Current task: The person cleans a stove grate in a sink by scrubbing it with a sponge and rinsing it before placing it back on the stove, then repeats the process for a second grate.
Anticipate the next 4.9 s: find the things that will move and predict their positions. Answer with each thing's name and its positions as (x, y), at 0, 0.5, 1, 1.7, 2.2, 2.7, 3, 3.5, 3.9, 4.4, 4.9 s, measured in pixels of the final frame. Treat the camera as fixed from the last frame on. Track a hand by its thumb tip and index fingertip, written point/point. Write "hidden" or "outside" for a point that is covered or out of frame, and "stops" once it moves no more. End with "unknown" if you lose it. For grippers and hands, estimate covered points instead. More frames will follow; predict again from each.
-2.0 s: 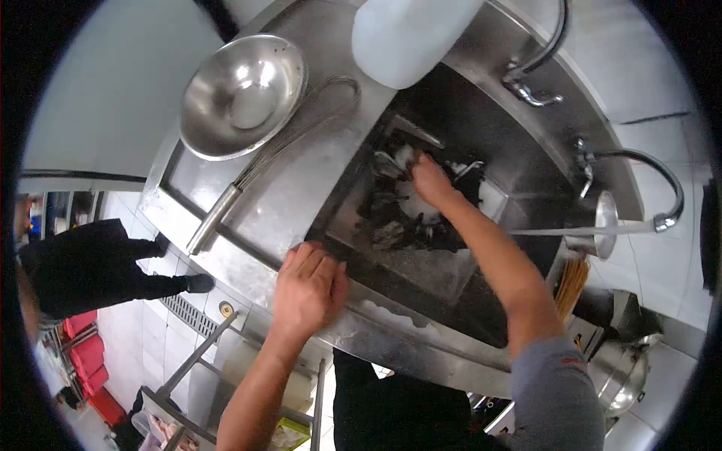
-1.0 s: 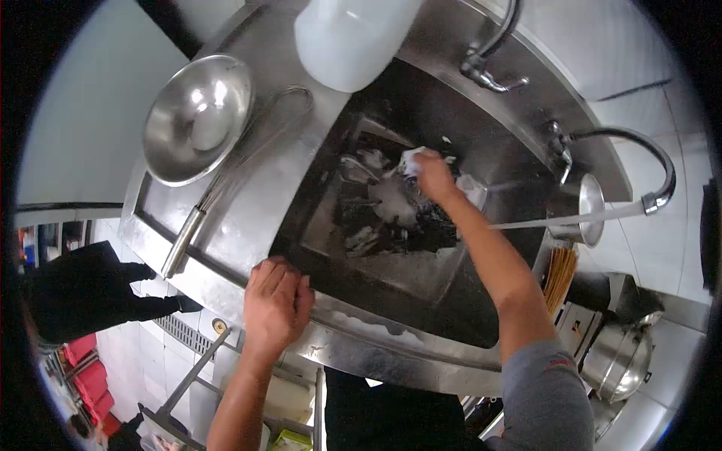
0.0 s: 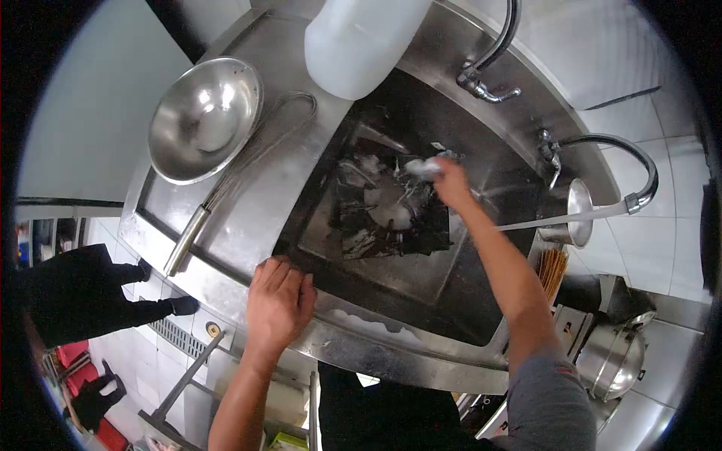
white sponge: (424, 168) (433, 186) (445, 175) (443, 178) (445, 176) (460, 192) (438, 213) (461, 241) (462, 240) (448, 212) (460, 224)
right hand: (434, 177)/(434, 167) (442, 191)/(439, 181) (438, 186)/(439, 176) (440, 189)/(443, 176) (439, 188)/(438, 181) (461, 202)/(461, 195) (444, 227)/(444, 214) (462, 244)/(463, 232) (467, 242)/(466, 231) (455, 225)/(452, 217) (457, 219)/(457, 216)

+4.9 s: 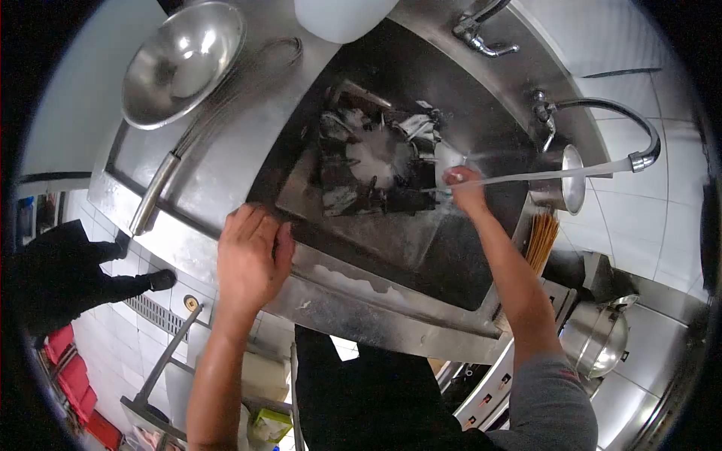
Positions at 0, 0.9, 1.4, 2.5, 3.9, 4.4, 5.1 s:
white sponge: (448, 183) (422, 210) (398, 199) (569, 190) hidden hidden (569, 187)
black square stove grate: (378, 158) (378, 158) (378, 158) (397, 160) (383, 156) (436, 164) (408, 169)
left hand: (284, 229)/(278, 229) (281, 231)/(273, 232) (283, 232)/(277, 233) (423, 239)/(415, 202) (453, 181)/(417, 162) (493, 196)/(468, 196) (462, 183)/(433, 193)
right hand: (444, 178)/(444, 175) (424, 214)/(419, 204) (410, 217)/(406, 208) (590, 216)/(593, 202) (552, 144)/(528, 131) (574, 150)/(549, 143) (590, 152)/(567, 146)

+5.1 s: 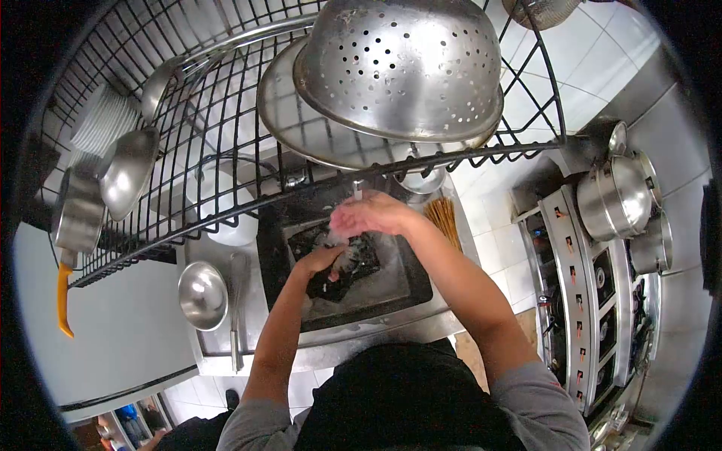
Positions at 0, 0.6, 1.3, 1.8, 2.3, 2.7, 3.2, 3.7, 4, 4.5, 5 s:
black square stove grate: (334, 259) (343, 254) (344, 256) (340, 258) (341, 261) (343, 251) (352, 256) (298, 320) (293, 340) (438, 360) (418, 339)
left hand: (346, 253)/(342, 267) (375, 222)/(369, 214) (376, 232)/(376, 226) (378, 278)/(368, 266) (370, 309)/(364, 285) (363, 265)/(356, 266) (341, 258)/(336, 262) (303, 326)/(300, 311) (289, 351)/(294, 333) (412, 379)/(411, 356) (393, 364)/(389, 355)
right hand: (344, 203)/(338, 211) (348, 209)/(340, 213) (348, 217)/(343, 222) (345, 208)/(341, 213) (348, 218)/(345, 228) (351, 213)/(346, 223) (407, 235)/(399, 232) (318, 327)/(307, 292) (320, 350)/(307, 324) (453, 358)/(455, 333) (448, 326)/(438, 303)

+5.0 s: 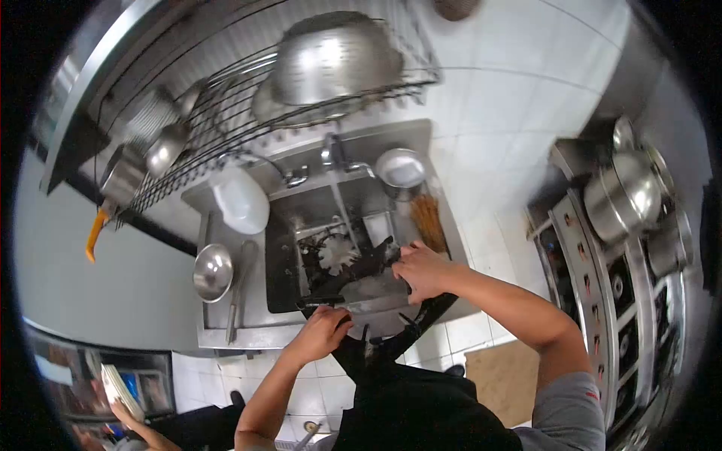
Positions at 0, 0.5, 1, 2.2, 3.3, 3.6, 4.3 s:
black square stove grate: (378, 304) (335, 257) (320, 247) (323, 235) (466, 338) (560, 374) (614, 388)
left hand: (352, 326)/(350, 319) (311, 270)/(312, 266) (299, 257)/(300, 255) (306, 254)/(305, 252) (466, 329)/(448, 322) (555, 376)/(550, 360) (607, 380)/(613, 373)
right hand: (415, 301)/(404, 276) (360, 241)/(351, 226) (348, 230)/(336, 221) (340, 215)/(340, 210) (482, 359)/(482, 344) (556, 396)/(561, 392) (602, 408)/(610, 407)

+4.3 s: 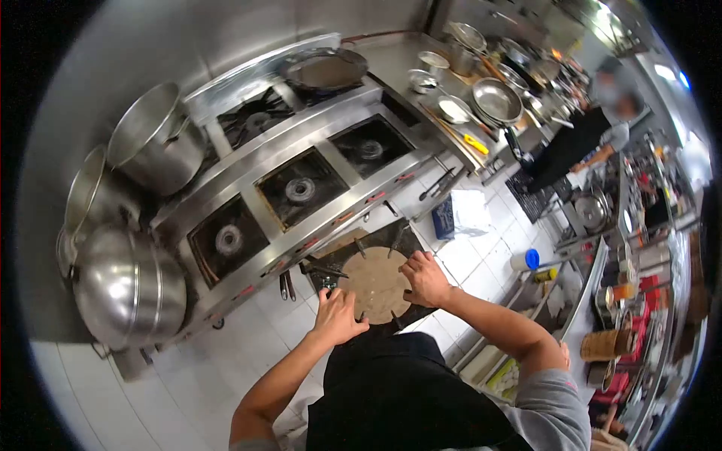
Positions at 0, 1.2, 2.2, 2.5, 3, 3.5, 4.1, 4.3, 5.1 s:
black square stove grate: (373, 282) (369, 137) (370, 144) (370, 144) (370, 144) hidden hidden hidden hidden
left hand: (366, 320)/(352, 299) (370, 154)/(359, 144) (321, 222)/(310, 224) (360, 389)/(359, 396) (387, 428)/(393, 426) outside outside outside outside
right hand: (407, 295)/(404, 269) (389, 144)/(386, 132) (410, 158)/(408, 151) (442, 249)/(446, 244) (345, 288)/(342, 291) outside outside outside outside

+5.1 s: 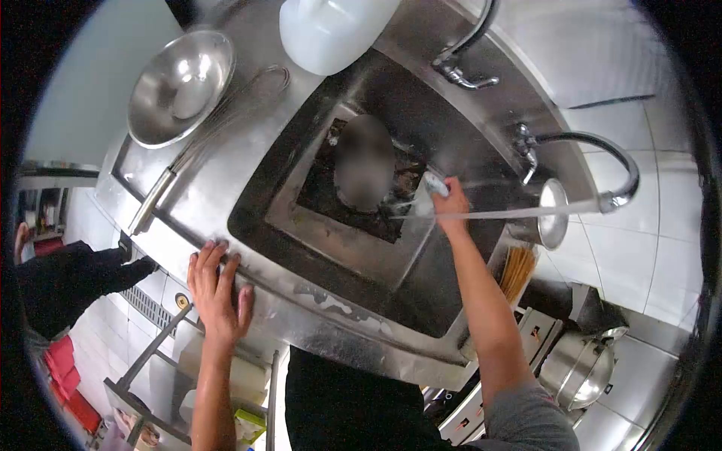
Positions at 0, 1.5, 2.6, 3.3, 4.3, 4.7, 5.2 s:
white sponge: (435, 185) (412, 157) (395, 154) (406, 145) (373, 160) (378, 154) (353, 152)
right hand: (432, 194)/(442, 182) (419, 159)/(419, 150) (403, 162)/(401, 152) (410, 153)/(407, 143) (380, 162)/(369, 152) (385, 154)/(371, 142) (353, 163)/(347, 151)

